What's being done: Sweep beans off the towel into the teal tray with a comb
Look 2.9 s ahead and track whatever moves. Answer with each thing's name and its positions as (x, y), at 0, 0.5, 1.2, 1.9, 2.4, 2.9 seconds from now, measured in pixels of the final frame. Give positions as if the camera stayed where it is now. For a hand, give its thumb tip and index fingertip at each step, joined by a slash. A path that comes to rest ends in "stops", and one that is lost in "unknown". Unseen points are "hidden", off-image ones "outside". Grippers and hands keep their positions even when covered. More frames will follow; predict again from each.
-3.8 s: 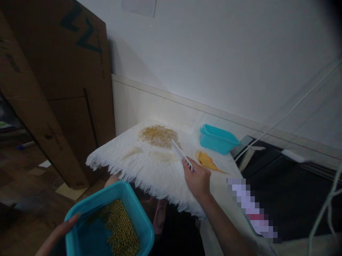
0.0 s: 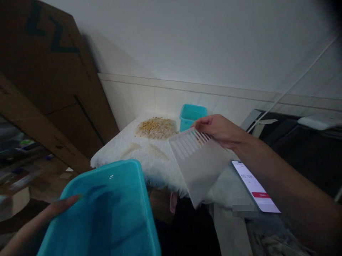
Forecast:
white plastic comb scraper: (198, 160) (164, 142) (150, 149) (119, 153) (130, 151) (144, 144)
right hand: (185, 126)/(192, 133) (174, 141)/(177, 144) (159, 153)/(155, 152) (126, 145)/(125, 151) (135, 141)/(136, 146) (144, 132)/(151, 138)

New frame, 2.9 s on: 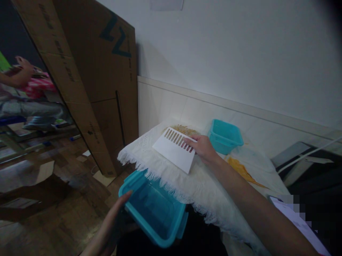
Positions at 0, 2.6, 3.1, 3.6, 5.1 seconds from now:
white plastic comb scraper: (176, 149) (184, 200) (197, 163) (189, 170) (180, 169)
right hand: (179, 137)/(182, 144) (211, 226)/(194, 215) (215, 171)/(207, 169) (209, 181)/(201, 180) (198, 176)/(191, 173)

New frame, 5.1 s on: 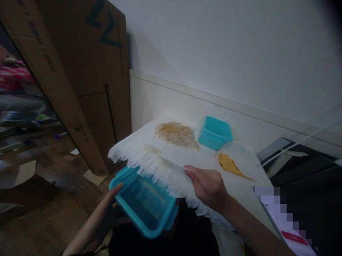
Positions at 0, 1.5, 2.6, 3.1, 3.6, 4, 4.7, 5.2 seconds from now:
teal plastic tray: (144, 201) (139, 194) (133, 190) (133, 190) (133, 190) (133, 189) (129, 186) (130, 186)
white plastic comb scraper: (172, 166) (174, 143) (171, 159) (174, 150) (169, 155) (164, 156) (168, 139) (146, 147)
left hand: (124, 181)/(129, 184) (120, 178)/(123, 178) (115, 173)/(121, 178) unknown
right hand: (189, 172)/(183, 169) (181, 138)/(178, 139) (176, 149)/(178, 152) (181, 140)/(181, 144) (175, 145)/(177, 148) (169, 145)/(172, 148) (173, 131)/(172, 133) (158, 152)/(151, 150)

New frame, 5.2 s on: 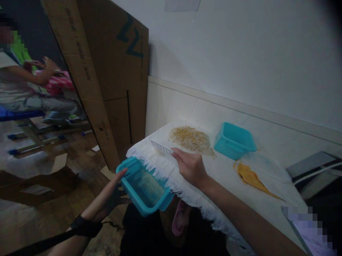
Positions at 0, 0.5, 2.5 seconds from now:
white plastic comb scraper: (163, 150) (160, 154) (184, 157)
right hand: (174, 155)/(167, 153) (170, 159)/(161, 155) (190, 147)/(192, 151)

